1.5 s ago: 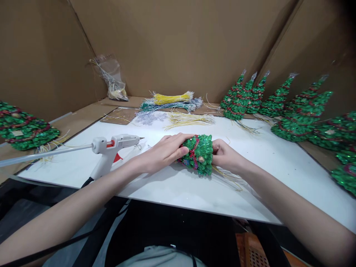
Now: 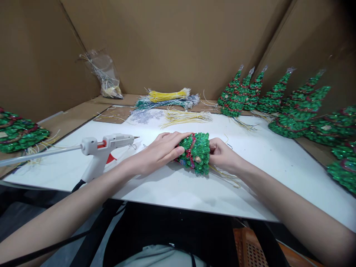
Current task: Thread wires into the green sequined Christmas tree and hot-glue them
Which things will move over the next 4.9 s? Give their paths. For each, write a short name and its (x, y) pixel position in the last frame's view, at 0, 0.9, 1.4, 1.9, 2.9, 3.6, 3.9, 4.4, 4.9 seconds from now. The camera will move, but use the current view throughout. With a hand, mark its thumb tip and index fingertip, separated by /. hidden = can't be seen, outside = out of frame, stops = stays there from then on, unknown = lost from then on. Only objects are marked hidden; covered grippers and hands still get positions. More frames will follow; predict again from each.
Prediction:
left hand: (186, 149)/(195, 135) (186, 149)/(194, 136) (186, 149)/(195, 135) (186, 147)/(195, 132) (164, 163)/(177, 143) (169, 163)/(181, 144) (168, 164)/(182, 144) (164, 163)/(176, 142) (166, 167)/(180, 142)
right hand: (191, 163)/(198, 162) (192, 162)/(200, 162) (191, 162)/(198, 163) (191, 161)/(197, 162) (208, 153)/(201, 160) (207, 153)/(209, 161) (207, 154)/(206, 162) (207, 152)/(201, 162) (207, 154)/(198, 163)

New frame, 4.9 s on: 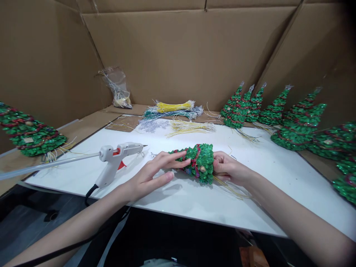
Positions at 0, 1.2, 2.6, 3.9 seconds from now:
left hand: (174, 175)/(187, 152) (174, 121)/(180, 142) (194, 134)/(194, 129) (188, 107)/(184, 109)
right hand: (212, 164)/(203, 172) (212, 164)/(209, 173) (212, 164)/(215, 168) (212, 163)/(209, 171)

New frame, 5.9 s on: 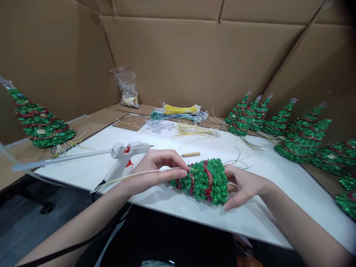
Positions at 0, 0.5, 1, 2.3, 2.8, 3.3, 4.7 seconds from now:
yellow and white LED wire: (142, 173) (134, 191) (138, 205) (159, 169) (158, 173) (160, 182) (164, 191)
left hand: (188, 175)/(187, 173) (191, 178)/(194, 178) (192, 175)/(194, 176) (205, 160)/(204, 161) (203, 160)/(204, 156) (204, 159)/(204, 159) (202, 162)/(206, 163)

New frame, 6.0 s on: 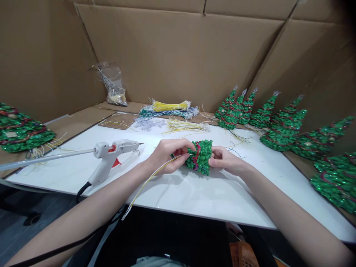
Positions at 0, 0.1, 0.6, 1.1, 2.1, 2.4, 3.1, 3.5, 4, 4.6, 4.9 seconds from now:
yellow and white LED wire: (150, 179) (151, 177) (156, 174) (153, 163) (156, 169) (157, 170) (156, 163) (165, 160) (165, 152) (169, 151) (177, 153)
left hand: (188, 155)/(194, 154) (188, 155)/(195, 154) (190, 154)/(196, 153) (188, 151)/(192, 149) (188, 154)/(187, 157) (187, 154)/(188, 157) (187, 151)/(190, 150) (191, 153)/(194, 151) (189, 150)/(191, 148) (188, 150)/(190, 146) (194, 153)/(194, 150)

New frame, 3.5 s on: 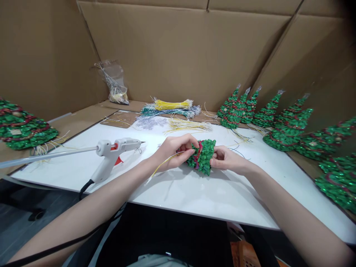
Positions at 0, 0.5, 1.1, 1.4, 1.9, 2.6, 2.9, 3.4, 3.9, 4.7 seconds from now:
yellow and white LED wire: (167, 159) (167, 150) (171, 149) (179, 152) (180, 149) (185, 149) (187, 151) (190, 150) (192, 152) (189, 151)
left hand: (193, 152)/(196, 150) (191, 148)/(193, 146) (190, 148)/(192, 145) (196, 151)/(196, 149) (192, 148)/(193, 146) (192, 149)/(194, 147) (194, 152)/(196, 147) (186, 147)/(190, 141) (190, 149)/(195, 149) (185, 152)/(176, 156)

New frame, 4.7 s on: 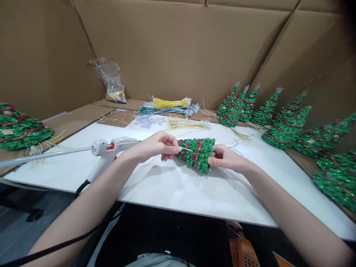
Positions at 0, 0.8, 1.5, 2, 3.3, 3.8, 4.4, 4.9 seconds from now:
left hand: (183, 151)/(174, 156) (180, 147)/(178, 149) (184, 147)/(181, 149) (188, 151)/(186, 153) (189, 150)/(186, 154) (191, 152)/(186, 155) (188, 154)/(183, 155) (185, 152)/(180, 155)

